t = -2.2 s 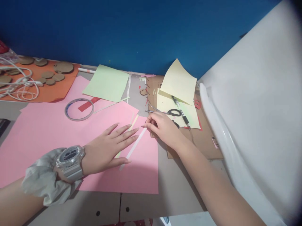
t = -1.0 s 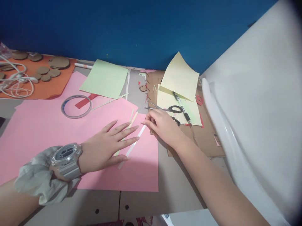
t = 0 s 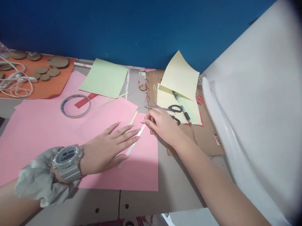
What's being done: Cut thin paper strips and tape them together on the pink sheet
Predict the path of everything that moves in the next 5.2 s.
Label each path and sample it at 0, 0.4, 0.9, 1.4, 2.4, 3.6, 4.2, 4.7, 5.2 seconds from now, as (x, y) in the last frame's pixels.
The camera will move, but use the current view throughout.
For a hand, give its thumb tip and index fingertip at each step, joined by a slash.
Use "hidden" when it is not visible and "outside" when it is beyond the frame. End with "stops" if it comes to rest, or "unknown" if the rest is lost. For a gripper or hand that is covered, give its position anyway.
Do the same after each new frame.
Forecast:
white tape strip with peel-off backing: (132, 146) (132, 147) (132, 147) (131, 147) (136, 142) (136, 140) (134, 143) stops
thin yellow paper strip: (131, 124) (131, 124) (131, 124) (131, 124) (131, 124) (131, 124) (131, 124) (131, 124) (127, 131)
left hand: (128, 154)/(141, 138) (129, 153)/(141, 138) (129, 154)/(141, 138) (129, 155)/(141, 139) (144, 153)/(144, 127) (145, 154)/(145, 127) (145, 154)/(144, 128) (142, 165)/(142, 132) (131, 184)/(135, 147)
right hand: (143, 119)/(149, 124) (143, 120)/(149, 124) (143, 119)/(149, 124) (143, 119)/(149, 124) (143, 119)/(148, 123) (154, 109)/(155, 113) (144, 139)/(143, 125) (143, 133)/(145, 120) (145, 131)/(145, 118)

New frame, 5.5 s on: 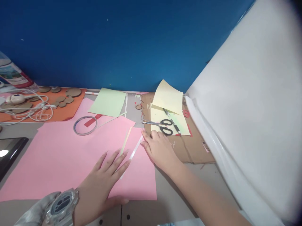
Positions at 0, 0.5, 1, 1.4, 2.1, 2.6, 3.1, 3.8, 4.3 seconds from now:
thin green paper strip: hidden (122, 174) (123, 164) stops
thin yellow paper strip: (125, 144) (125, 150) (125, 157) (125, 162) stops
left hand: (129, 195)/(132, 160) (134, 156)/(135, 137) (136, 145)/(141, 133) (139, 151)/(142, 133) (138, 154)/(142, 134) (137, 157)/(142, 134) unknown
right hand: (143, 141)/(142, 130) (149, 135)/(144, 134) (144, 138)/(140, 136) (146, 142)/(145, 141) (151, 137)/(149, 134) (149, 141)/(148, 139) (149, 141)/(148, 138) (145, 148)/(144, 135) (146, 148)/(145, 137)

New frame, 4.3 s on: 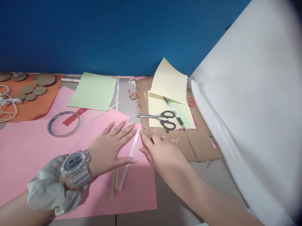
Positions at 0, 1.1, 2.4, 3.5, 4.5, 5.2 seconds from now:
thin green paper strip: (114, 171) (114, 171) (114, 171) (114, 171) (113, 174) (121, 159)
thin yellow paper strip: (118, 169) (118, 169) (118, 169) (118, 169) (115, 163) (114, 154)
left hand: (136, 161)/(138, 130) (137, 156)/(138, 131) (138, 162)/(140, 130) (138, 158)/(140, 131) (127, 169)/(137, 134) (127, 158)/(133, 129)
right hand: (143, 148)/(142, 134) (145, 147)/(141, 134) (150, 145)/(146, 133) (149, 148)/(145, 136) (123, 171)/(134, 163) (126, 169)/(133, 173)

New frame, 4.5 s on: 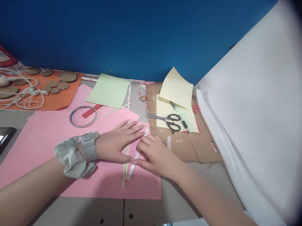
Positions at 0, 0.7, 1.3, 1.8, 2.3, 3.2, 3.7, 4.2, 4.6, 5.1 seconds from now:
white tape strip with peel-off backing: (138, 154) (140, 147) (140, 146) (140, 146) (140, 147) (140, 147) (140, 147) (142, 152) stops
thin green paper strip: (125, 163) (131, 151) (132, 169) stops
thin yellow paper strip: (128, 153) (129, 145) (133, 163) stops
left hand: (136, 161)/(146, 131) (136, 151)/(143, 127) unknown
right hand: (134, 161)/(143, 156) (137, 160)/(142, 164) (134, 171)/(140, 168) (136, 173)/(140, 168) (137, 173)/(140, 167) (139, 169)/(140, 171) (141, 165)/(141, 166) (150, 135)/(148, 128) (147, 134)/(144, 127) (148, 132)/(144, 128)

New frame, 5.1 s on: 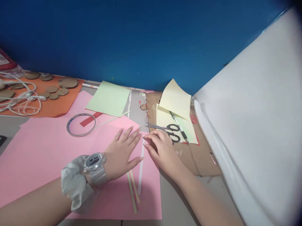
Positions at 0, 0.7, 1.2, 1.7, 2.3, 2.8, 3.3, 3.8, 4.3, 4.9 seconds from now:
right hand: (148, 143)/(144, 138) (147, 143)/(145, 139) (148, 144)/(143, 137) (147, 149)/(142, 138) (153, 152)/(144, 138) (152, 151)/(144, 139) (148, 140)/(146, 136) (143, 140)/(144, 137) stops

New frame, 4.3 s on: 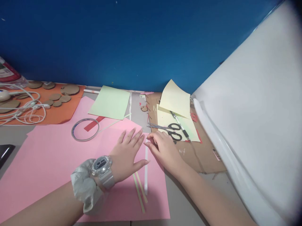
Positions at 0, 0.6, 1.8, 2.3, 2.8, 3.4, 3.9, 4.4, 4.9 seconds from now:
right hand: (147, 141)/(147, 140) (148, 141)/(149, 140) (151, 136)/(147, 136) stops

